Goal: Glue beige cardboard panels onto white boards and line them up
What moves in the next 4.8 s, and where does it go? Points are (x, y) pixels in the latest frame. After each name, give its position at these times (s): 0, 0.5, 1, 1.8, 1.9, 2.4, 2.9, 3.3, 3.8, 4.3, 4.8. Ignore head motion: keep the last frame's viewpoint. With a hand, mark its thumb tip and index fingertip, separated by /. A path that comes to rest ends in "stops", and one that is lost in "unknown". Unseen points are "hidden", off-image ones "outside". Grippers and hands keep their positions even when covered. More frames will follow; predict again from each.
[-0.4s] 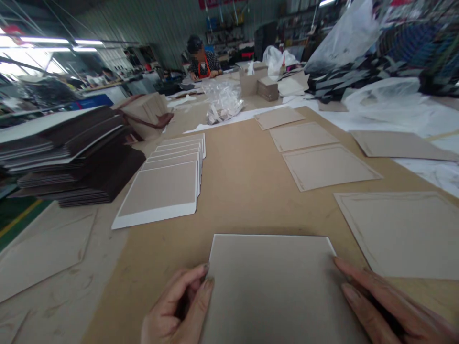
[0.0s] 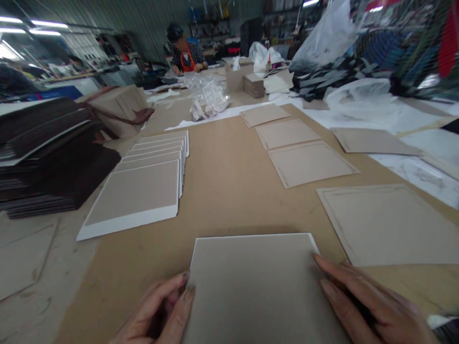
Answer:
beige cardboard panel: (257, 294) (252, 293) (254, 302) (266, 288) (266, 286) (260, 285) (263, 283) (261, 283) (260, 280) (257, 276) (263, 286)
right hand: (329, 290)/(312, 260) (327, 290)/(310, 262) (323, 292)/(305, 271) (319, 289)/(292, 268) (323, 288)/(295, 270) outside/(304, 343) outside/(327, 314) outside/(326, 304) outside outside/(322, 314) outside/(350, 298)

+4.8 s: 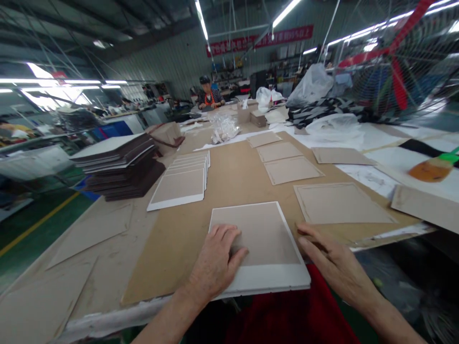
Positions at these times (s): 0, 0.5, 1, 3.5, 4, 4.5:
beige cardboard panel: (252, 234) (251, 234) (254, 237) (177, 192) stops
beige cardboard panel: (43, 306) (43, 306) (43, 306) (43, 306) (14, 339) (104, 280)
white board: (262, 277) (256, 275) (258, 281) (175, 210) stops
left hand: (241, 247)/(240, 236) (227, 253)/(212, 223) (214, 246)/(206, 228) (75, 227)/(72, 232) outside/(25, 326) (84, 306)/(98, 288)
right hand: (303, 240)/(295, 229) (276, 208)/(273, 203) (276, 210)/(276, 204) unknown

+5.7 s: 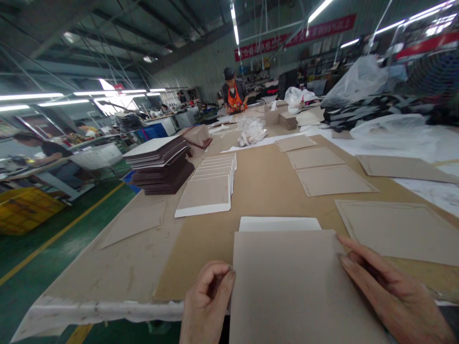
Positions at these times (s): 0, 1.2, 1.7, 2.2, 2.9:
beige cardboard panel: (294, 291) (283, 252) (280, 249) (278, 253) (286, 254)
left hand: (235, 271)/(233, 275) (240, 236)/(240, 249) unknown
right hand: (343, 260)/(338, 241) (323, 241)/(322, 229) (316, 229)/(312, 226) (317, 236)/(306, 224) (337, 236)/(324, 232)

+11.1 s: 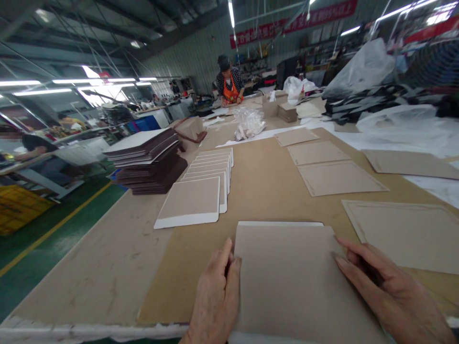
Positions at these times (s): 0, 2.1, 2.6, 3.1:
beige cardboard panel: (294, 282) (279, 258) (286, 264) (294, 266)
white board: (280, 225) (280, 225) (280, 225) (323, 328)
right hand: (340, 258)/(334, 245) (326, 247)/(322, 234) (327, 259)/(300, 243) (315, 227)/(316, 227)

